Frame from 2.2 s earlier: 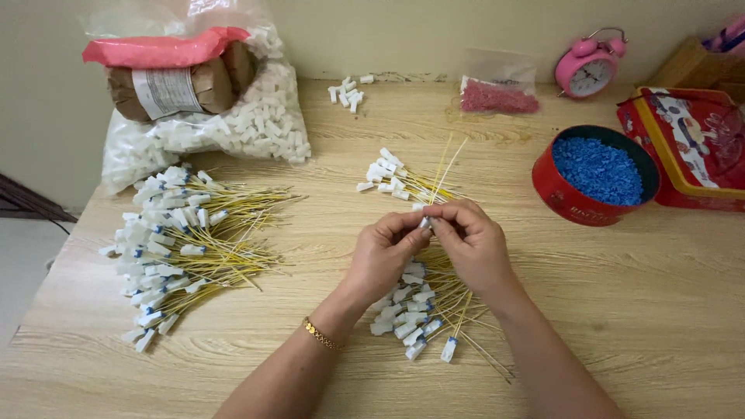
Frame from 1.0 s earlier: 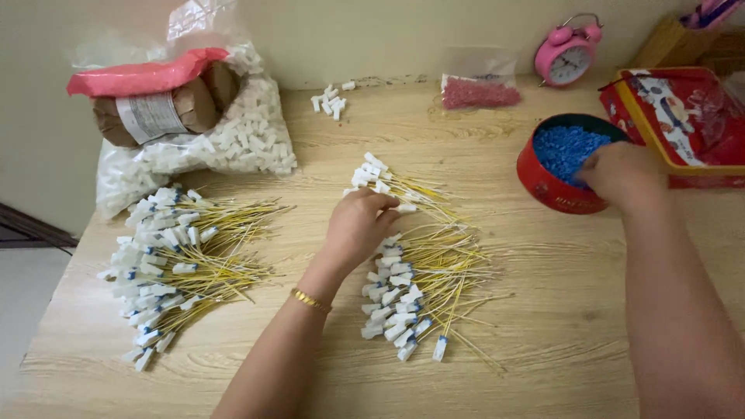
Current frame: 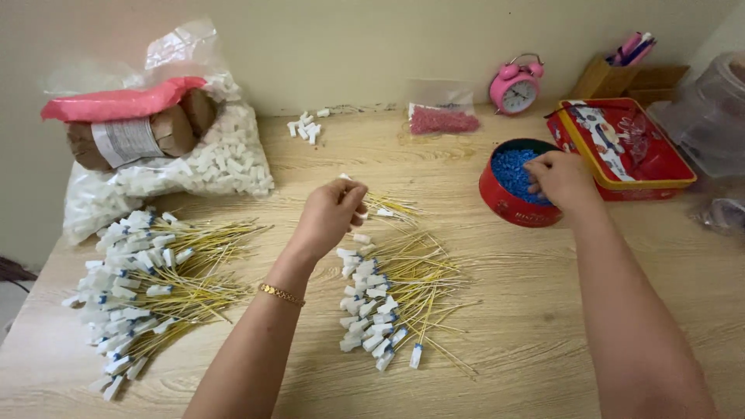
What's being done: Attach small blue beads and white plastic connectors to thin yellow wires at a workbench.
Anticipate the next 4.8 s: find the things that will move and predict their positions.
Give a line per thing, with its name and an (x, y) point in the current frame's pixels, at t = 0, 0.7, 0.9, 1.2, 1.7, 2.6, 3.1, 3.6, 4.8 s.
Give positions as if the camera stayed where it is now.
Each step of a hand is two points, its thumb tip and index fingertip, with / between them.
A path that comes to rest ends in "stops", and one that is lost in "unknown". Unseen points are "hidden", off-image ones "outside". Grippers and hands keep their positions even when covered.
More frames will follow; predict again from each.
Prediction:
white connector with yellow wires: (347, 179) (370, 218) (378, 220) (382, 225) (383, 227) stops
small blue bead: hidden (399, 223) (398, 224) (402, 223) (399, 223) (392, 224) (395, 224) (394, 225) (386, 231)
left hand: (361, 191)/(364, 192) (370, 223)/(371, 213) (379, 227)/(378, 216) (385, 232)/(383, 217) (383, 233)/(382, 219) (395, 238)/(392, 223) (393, 237)/(391, 221) (392, 234)/(392, 221) (386, 234)/(387, 222)
right hand: (531, 167)/(530, 168) (407, 217)/(399, 214) (405, 222)/(398, 213) (407, 222)/(403, 214) (407, 221)/(404, 215) (399, 220)/(397, 226) (397, 228)/(400, 223) (396, 230)/(398, 224) (391, 239)/(388, 230)

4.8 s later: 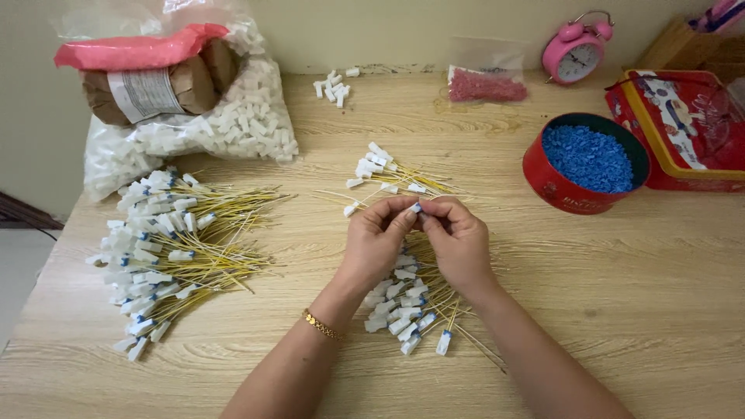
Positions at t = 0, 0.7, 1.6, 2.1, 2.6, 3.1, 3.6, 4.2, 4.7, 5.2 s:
white connector with yellow wires: (416, 208) (380, 215) (380, 215) (380, 215) hidden hidden hidden hidden hidden hidden
white connector with yellow wires: (350, 208) hidden (341, 220) (359, 199) (379, 175) (392, 178) (415, 175) (419, 178) (415, 179) (411, 226)
small blue bead: hidden hidden hidden hidden hidden (420, 175) (425, 168) (428, 170) (421, 172) (402, 198)
left hand: (418, 212)/(420, 199) (363, 208)/(352, 189) (335, 227)/(333, 195) (367, 212)/(367, 200) (378, 185)/(381, 173) (398, 182)/(402, 165) (421, 187)/(420, 165) (423, 188)/(422, 164) (416, 187)/(419, 167) (411, 244)/(420, 231)
right hand: (422, 218)/(420, 208) (573, 183)/(568, 181) (590, 133)/(593, 123) (485, 160)/(490, 146) (436, 172)/(430, 157) (424, 181)/(421, 167) (427, 179)/(425, 169) (433, 183)/(428, 169) (421, 192)/(418, 175) (569, 160)/(572, 152)

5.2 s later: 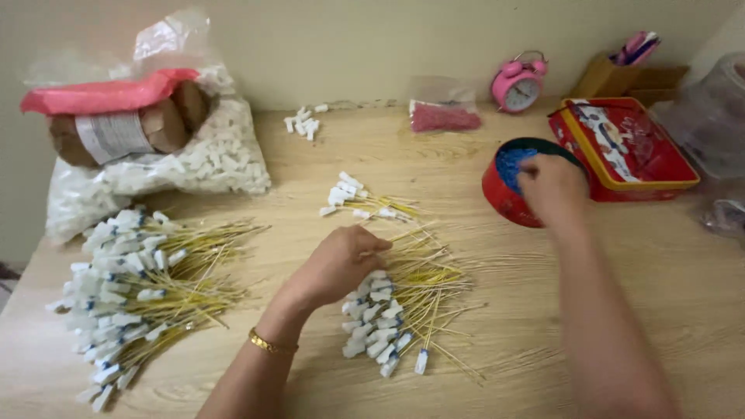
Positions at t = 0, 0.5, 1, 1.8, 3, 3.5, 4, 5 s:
white connector with yellow wires: (382, 246) (348, 246) hidden hidden hidden hidden hidden hidden
white connector with yellow wires: hidden (330, 236) (369, 202) (389, 207) (389, 206) (385, 221) hidden hidden
small blue bead: (374, 221) (358, 245) hidden hidden hidden hidden hidden hidden
small blue bead: hidden hidden hidden (401, 201) (393, 201) (389, 219) hidden hidden
left hand: (383, 262)/(391, 249) (331, 241)/(324, 242) (372, 206)/(370, 191) (394, 214)/(391, 199) (392, 212)/(391, 199) (383, 230)/(385, 218) (387, 216)/(390, 209) (357, 190)/(368, 181)
right hand: (522, 178)/(524, 170) (531, 191)/(535, 194) (486, 166)/(479, 163) (406, 205)/(404, 194) (398, 208)/(392, 194) (439, 204)/(429, 189) (533, 200)/(524, 195) (521, 199)/(524, 197)

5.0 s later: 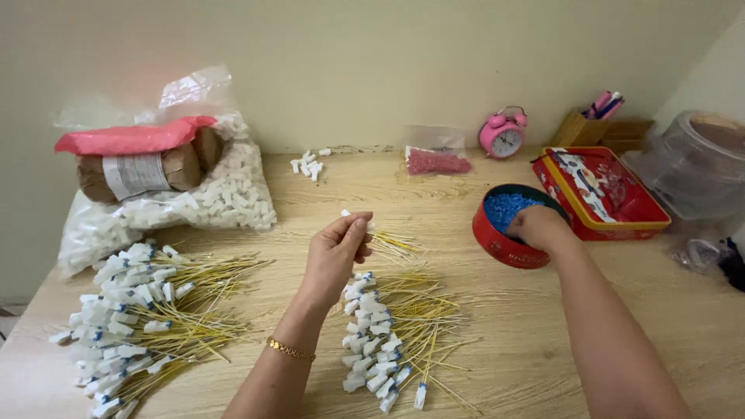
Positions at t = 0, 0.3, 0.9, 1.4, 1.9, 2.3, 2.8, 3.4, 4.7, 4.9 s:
white connector with yellow wires: (369, 223) (375, 220) (385, 223) (383, 224) (393, 229) (387, 226) (380, 231) hidden hidden hidden
small blue bead: hidden hidden (397, 223) (404, 220) (400, 220) (391, 221) (383, 230) hidden hidden hidden
left hand: (361, 222)/(370, 214) (372, 222)/(370, 209) (382, 231)/(384, 224) (385, 231)/(383, 223) (394, 237)/(393, 225) (389, 232)/(390, 222) (377, 239)/(380, 230) (361, 250)/(362, 237) (398, 236)/(395, 215) (398, 234)/(400, 217)
right hand: (509, 234)/(511, 231) (515, 200)/(516, 194) (398, 227)/(396, 216) (404, 220)/(403, 213) (398, 224)/(404, 219) (392, 230)/(392, 221) (401, 234)/(394, 222) (515, 238)/(510, 234) (413, 214)/(411, 208) (412, 216)/(408, 212)

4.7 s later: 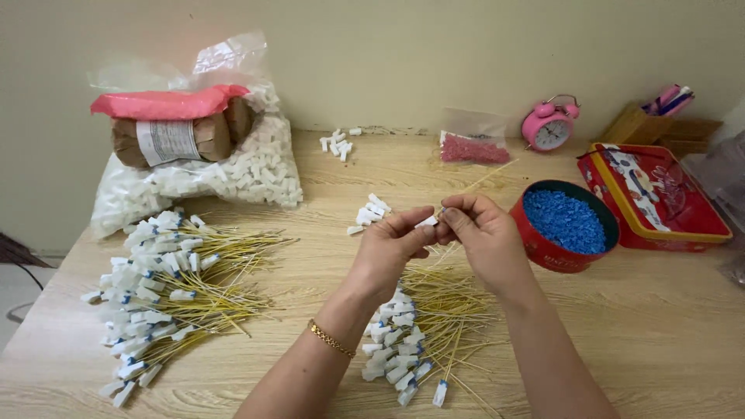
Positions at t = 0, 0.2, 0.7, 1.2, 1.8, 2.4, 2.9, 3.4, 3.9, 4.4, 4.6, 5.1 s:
white connector with yellow wires: (427, 221) (432, 222) (426, 222) (416, 221) (372, 251) (372, 251) hidden hidden hidden hidden hidden hidden
white connector with yellow wires: hidden hidden hidden hidden (369, 222) (380, 211) (392, 200) (367, 197) (406, 208) (412, 215) (421, 220) (418, 217)
small blue bead: (442, 211) (438, 211) (432, 214) (419, 217) hidden hidden hidden hidden hidden hidden hidden hidden
small blue bead: hidden hidden hidden hidden hidden hidden hidden (443, 210) (430, 209) (430, 212) (428, 212) (423, 211)
left hand: (430, 230)/(428, 209) (431, 229)/(433, 212) (426, 229)/(426, 212) (413, 226)/(414, 212) (357, 226)/(365, 219) (363, 236)/(357, 235) (385, 205)/(389, 190) (369, 204)/(367, 191) (409, 213)/(405, 201) (419, 222)/(413, 208) (428, 228)/(424, 213) (425, 224)/(421, 207)
right hand: (448, 210)/(446, 203) (446, 211)/(442, 207) (434, 216)/(429, 212) (428, 225)/(418, 216) (556, 233)/(564, 232) (552, 235)/(548, 233) (533, 195)/(542, 198) (444, 215)/(445, 200) (429, 214)/(428, 200) (429, 213)/(431, 205) (432, 213)/(431, 205) (427, 217)/(425, 205)

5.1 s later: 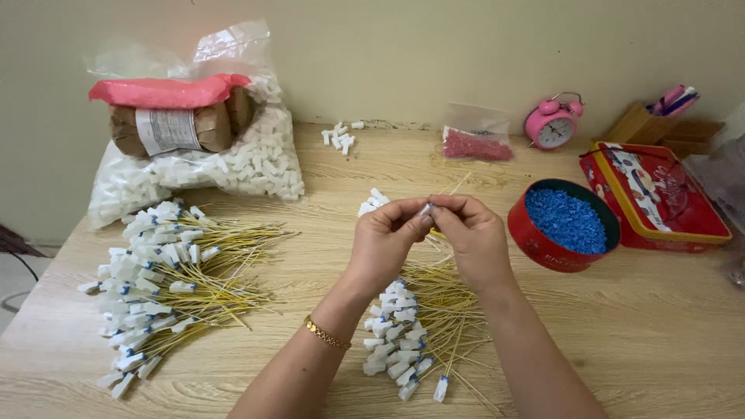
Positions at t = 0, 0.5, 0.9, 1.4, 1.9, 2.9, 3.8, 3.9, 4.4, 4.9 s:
left hand: (432, 219)/(429, 201) (430, 219)/(426, 201) (431, 220)/(429, 204) (420, 216)/(420, 205) stops
right hand: (434, 212)/(433, 199) (434, 212)/(431, 200) (438, 211)/(433, 200) (429, 221)/(422, 205) (426, 225)/(418, 204) (427, 214)/(425, 201) (429, 214)/(425, 201) (430, 213)/(425, 204) (428, 217)/(421, 203) (430, 221)/(421, 207)

